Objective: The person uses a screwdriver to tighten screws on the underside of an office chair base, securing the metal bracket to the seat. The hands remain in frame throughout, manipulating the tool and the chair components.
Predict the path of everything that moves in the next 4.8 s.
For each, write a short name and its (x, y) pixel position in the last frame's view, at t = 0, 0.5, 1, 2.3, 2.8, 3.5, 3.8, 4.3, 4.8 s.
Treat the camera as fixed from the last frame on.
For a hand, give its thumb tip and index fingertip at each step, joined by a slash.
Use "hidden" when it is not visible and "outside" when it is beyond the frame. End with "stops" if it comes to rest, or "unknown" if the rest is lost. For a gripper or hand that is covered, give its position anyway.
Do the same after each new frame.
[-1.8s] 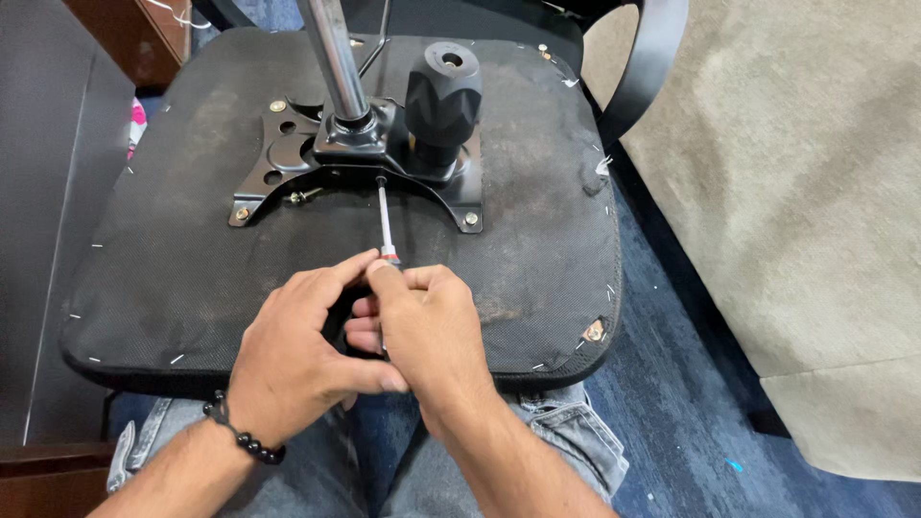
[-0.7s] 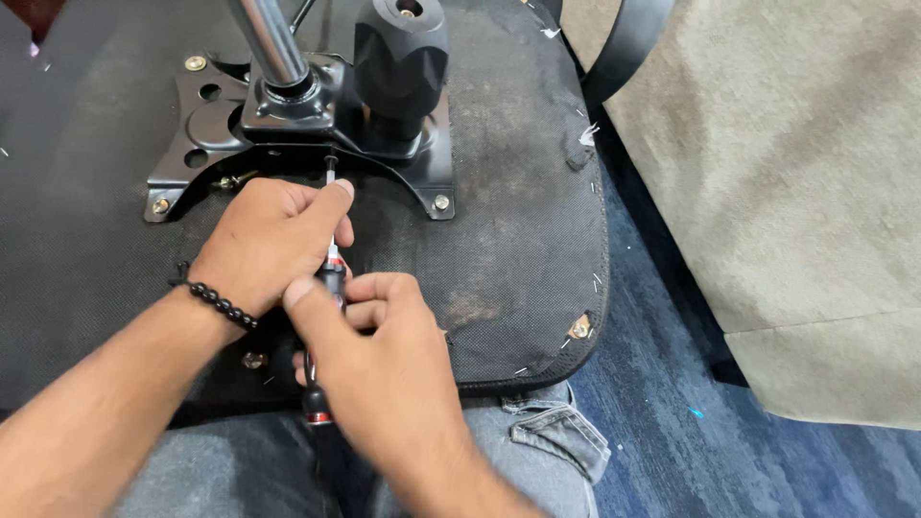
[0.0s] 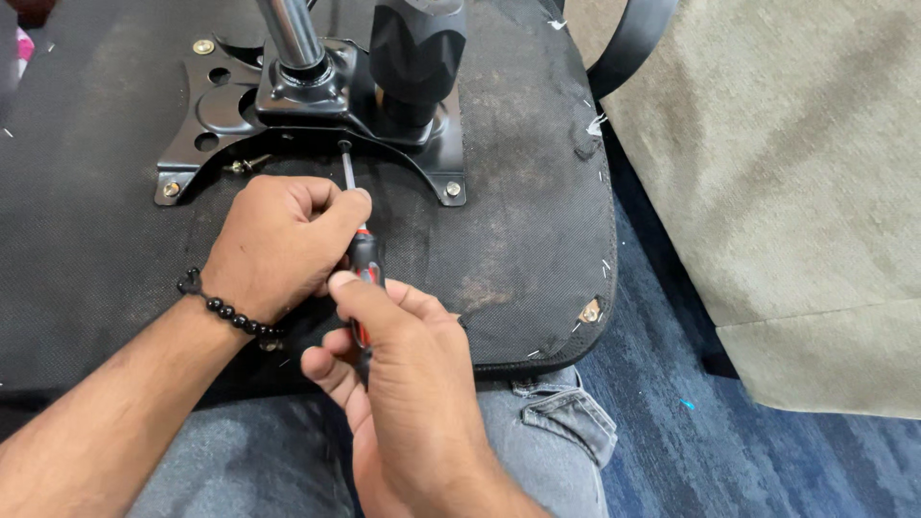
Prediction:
red and black screwdriver: (363, 253) (363, 255) (367, 279) (361, 281) (370, 278) (374, 274) (377, 277) (366, 283) (362, 279)
left hand: (365, 196)/(355, 244) (362, 197)/(361, 249) (394, 226)/(374, 294) (391, 220)/(375, 278) (393, 222)/(377, 269) (391, 220)/(371, 273) (387, 218)/(373, 270) (385, 221)/(363, 271) (376, 214)/(358, 273)
right hand: (364, 269)/(349, 289) (351, 274)/(346, 300) (391, 269)/(350, 324) (403, 311)/(328, 364) (412, 300)/(343, 346) (405, 293)/(344, 332) (359, 302)/(373, 316) (385, 276)/(364, 311) (394, 287)/(341, 306)

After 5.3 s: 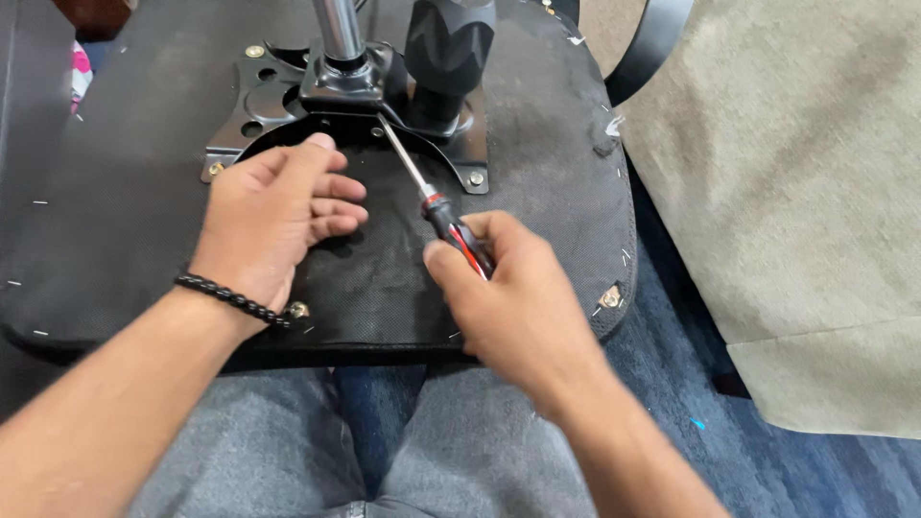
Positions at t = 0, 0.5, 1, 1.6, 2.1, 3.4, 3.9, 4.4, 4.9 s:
red and black screwdriver: (437, 210) (575, 66) (537, 72) (547, 49) (553, 40) (556, 36) (545, 39) (551, 54) (547, 64)
black office chair seat with metal bracket and gas lift: (345, 163) (345, 163) (359, 150) (361, 156) (365, 158) (345, 147) (344, 140) (331, 144) (320, 147)
left hand: (319, 134)/(342, 165) (354, 126)/(282, 36) (371, 119)/(290, 6) (343, 147)/(303, 87) (346, 153)/(298, 94) (335, 93)/(282, 91) (329, 83)/(268, 95) (326, 88)/(269, 77) (318, 97)/(278, 84)
right hand: (435, 247)/(446, 247) (521, 43)/(509, 60) (505, 40)/(469, 33) (515, 8)/(476, 4) (519, 4)/(472, 23) (521, 3)/(488, 39) (516, 8)/(479, 49) (511, 14)/(472, 62) (471, 66)/(454, 100)

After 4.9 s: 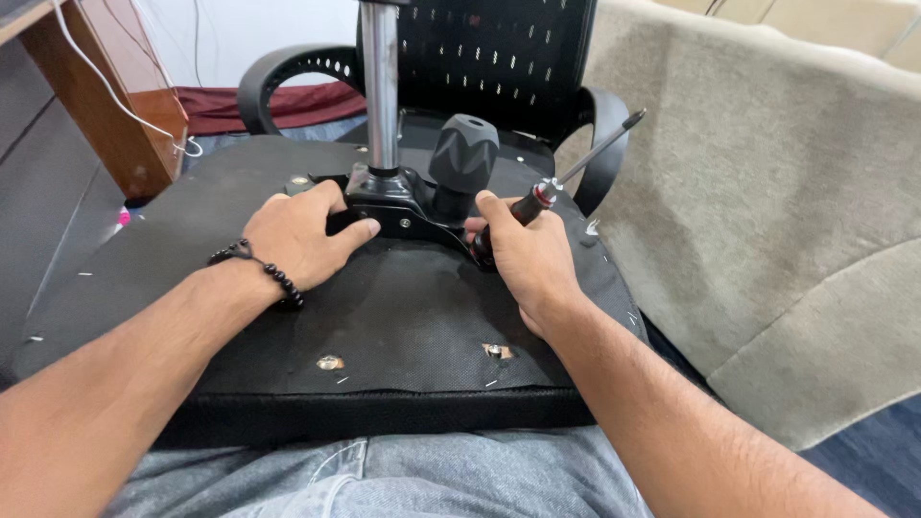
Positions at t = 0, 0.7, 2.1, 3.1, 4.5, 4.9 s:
red and black screwdriver: (541, 196) (539, 197) (534, 195) (526, 196) (513, 222) (517, 220)
left hand: (369, 228)/(337, 223) (376, 233)/(340, 226) (372, 225)/(336, 220) (383, 243)/(346, 217) (385, 220)/(348, 228) (387, 204)/(346, 243)
right hand: (487, 197)/(473, 225) (489, 197)/(476, 222) (480, 201)/(470, 219) (478, 185)/(471, 230) (466, 217)/(469, 246) (468, 218)/(466, 245)

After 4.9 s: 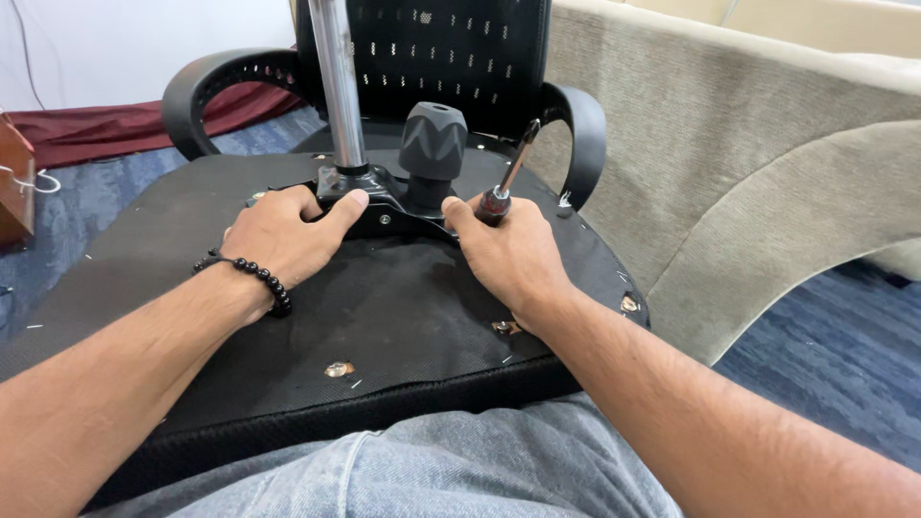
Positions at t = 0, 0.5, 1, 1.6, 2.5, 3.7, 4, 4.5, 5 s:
red and black screwdriver: (497, 200) (490, 198) (420, 196) (426, 269) (346, 287) (332, 303) (338, 293) stops
black office chair seat with metal bracket and gas lift: (361, 253) (362, 252) (341, 259) stops
left hand: (360, 198)/(318, 244) (360, 204)/(314, 227) (355, 207)/(345, 182) (367, 259)/(339, 267) (270, 258)/(270, 259) (258, 268)/(272, 250) (264, 267)/(271, 255) (274, 261)/(276, 259) (272, 261)/(278, 251)
right hand: (449, 202)/(448, 231) (444, 184)/(461, 240) (421, 203)/(471, 190) (434, 285)/(458, 266) (353, 307)/(380, 299) (354, 315)/(366, 307) (354, 306)/(371, 297) stops

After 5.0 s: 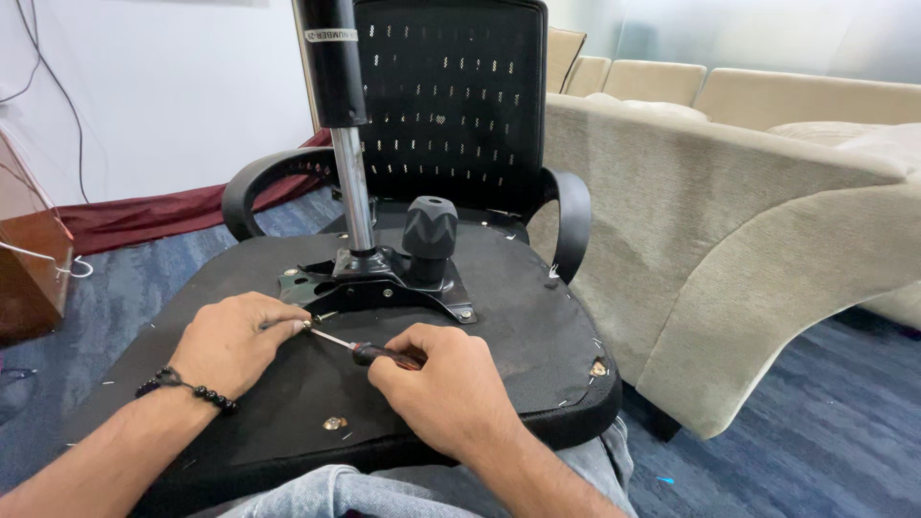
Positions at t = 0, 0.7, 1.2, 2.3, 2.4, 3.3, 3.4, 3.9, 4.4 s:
red and black screwdriver: (363, 353) (334, 359) (337, 355) (348, 362) (348, 362) (335, 356) (336, 334) (326, 293) (330, 296)
left hand: (297, 326)/(302, 317) (285, 328)/(300, 316) (302, 339)/(299, 317) (338, 355)/(327, 319) (334, 358)/(323, 323) (322, 335)/(327, 326) (317, 336)/(315, 338) (310, 320)/(309, 331) (312, 327)/(314, 327)
right hand: (377, 362)/(391, 360) (351, 352)/(346, 374) (346, 366)/(366, 376) (350, 398)/(391, 358) (366, 398)/(393, 360) (328, 410)/(349, 333) (339, 382)/(345, 314) (309, 324)/(322, 280) (309, 324)/(320, 289)

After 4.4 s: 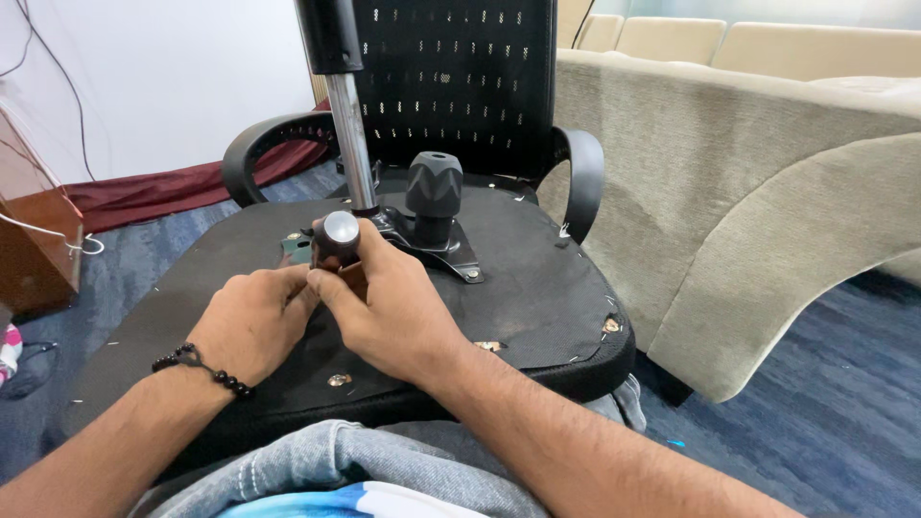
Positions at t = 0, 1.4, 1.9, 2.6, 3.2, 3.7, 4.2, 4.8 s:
red and black screwdriver: (332, 248) (339, 273) (329, 276) (316, 265) (340, 264) (342, 275) (310, 319) (311, 303)
left hand: (318, 285)/(320, 286) (312, 295)/(321, 295) (301, 298)/(319, 297) (309, 292)/(310, 294) (313, 289)/(295, 243) (309, 298)/(304, 281) (299, 309)/(315, 296) (314, 302)/(330, 287)
right hand: (312, 275)/(322, 242) (310, 289)/(330, 255) (298, 286)/(340, 270) (303, 287)/(319, 246) (303, 280)/(347, 258) (305, 283)/(344, 263) (309, 339)/(287, 310) (267, 323)/(333, 293)

